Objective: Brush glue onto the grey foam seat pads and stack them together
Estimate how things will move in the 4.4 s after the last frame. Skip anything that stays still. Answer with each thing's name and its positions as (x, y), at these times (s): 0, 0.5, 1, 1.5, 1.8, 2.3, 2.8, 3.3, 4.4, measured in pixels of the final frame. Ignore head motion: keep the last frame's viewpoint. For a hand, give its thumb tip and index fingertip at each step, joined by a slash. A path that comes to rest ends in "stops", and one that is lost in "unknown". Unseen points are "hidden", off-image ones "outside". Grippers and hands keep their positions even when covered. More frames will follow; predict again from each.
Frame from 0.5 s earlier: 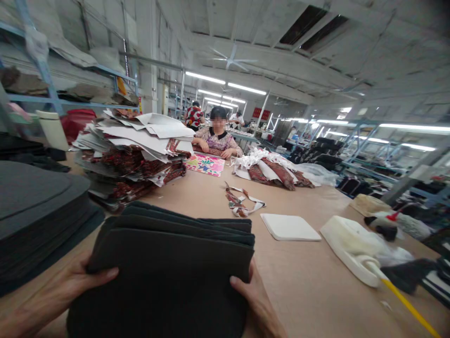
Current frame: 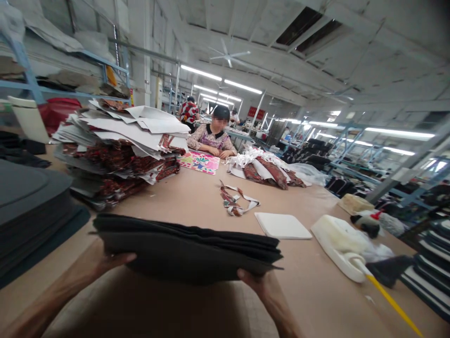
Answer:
stack of dark grey foam pads: (186, 249) (185, 259) (187, 254) (144, 265) stops
grey foam pad with glue: hidden hidden hidden hidden hidden (212, 257) (206, 257) (214, 258) (223, 257)
green-backed brown leather piece with glue: hidden hidden hidden hidden hidden (153, 277) (153, 277) (176, 290) (200, 282)
right hand: (239, 266)/(236, 257) (239, 246)/(245, 230) (190, 264)/(196, 242) (212, 261)/(217, 243) (187, 265)/(190, 243) (196, 299)/(196, 277) (202, 288)/(193, 288) (193, 299)/(193, 274) (210, 275)/(208, 283)

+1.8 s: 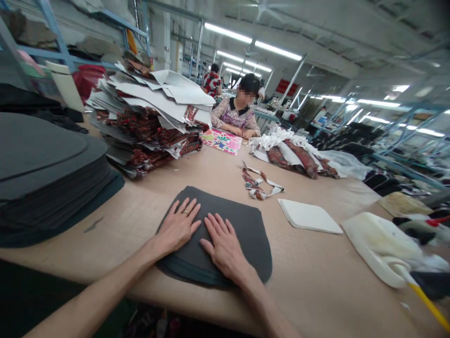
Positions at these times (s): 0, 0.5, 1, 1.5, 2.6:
grey foam pad with glue: hidden (237, 232) (233, 232) (243, 235) (254, 237)
green-backed brown leather piece with glue: hidden (183, 241) (183, 241) (204, 256) (229, 255)
left hand: (197, 218)/(201, 204) (174, 229)/(180, 218) (187, 248)/(184, 228) (209, 257)/(203, 238) (229, 254)/(233, 263)
right hand: (213, 236)/(215, 217) (221, 266)/(220, 247) (229, 259)/(219, 257) (221, 267)/(222, 246) (240, 251)/(236, 257)

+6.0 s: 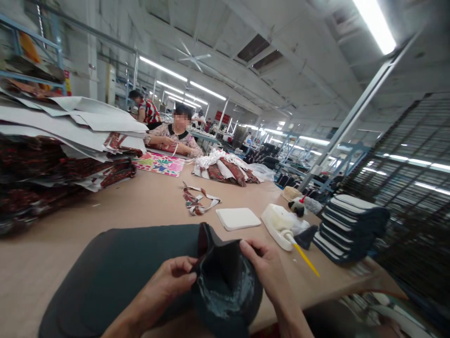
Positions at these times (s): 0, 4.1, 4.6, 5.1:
grey foam pad with glue: (236, 263) (255, 251) (232, 254) (232, 254)
green-backed brown leather piece with glue: (214, 291) hidden (186, 166) (182, 212)
green-backed brown leather piece: (127, 268) (127, 268) (127, 268) (144, 276)
right hand: (241, 242)/(236, 254) (285, 260)/(281, 253) unknown

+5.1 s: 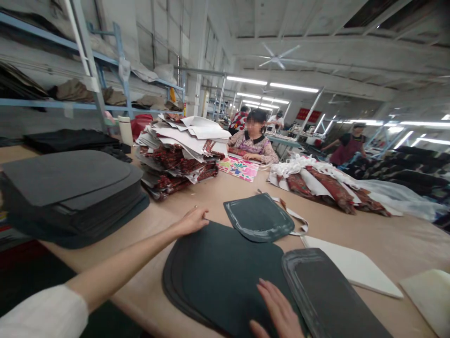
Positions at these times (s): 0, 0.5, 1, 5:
grey foam pad with glue: (330, 296) (330, 296) (330, 296) (240, 284)
green-backed brown leather piece: (229, 274) (229, 265) hidden (165, 214)
left hand: (213, 218)/(212, 214) (190, 235)/(193, 228) unknown

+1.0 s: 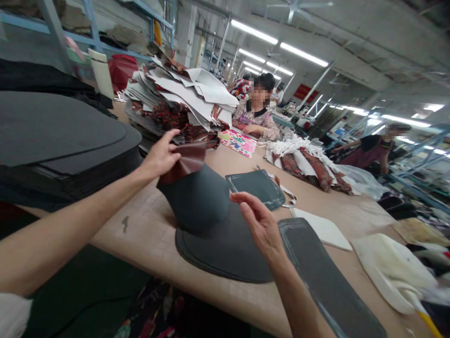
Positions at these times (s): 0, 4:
grey foam pad with glue: (323, 277) (231, 242)
right hand: (239, 208)/(233, 201) (305, 289)/(298, 271)

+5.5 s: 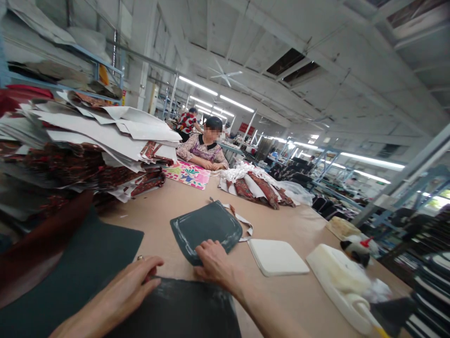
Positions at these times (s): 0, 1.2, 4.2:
grey foam pad with glue: (179, 310) (179, 310) outside
green-backed brown leather piece with glue: (206, 230) hidden outside
left hand: (158, 277)/(165, 267) (162, 334)/(158, 287) (147, 275)/(143, 271)
right hand: (197, 272)/(199, 260) (270, 200)/(278, 203) outside/(437, 253)

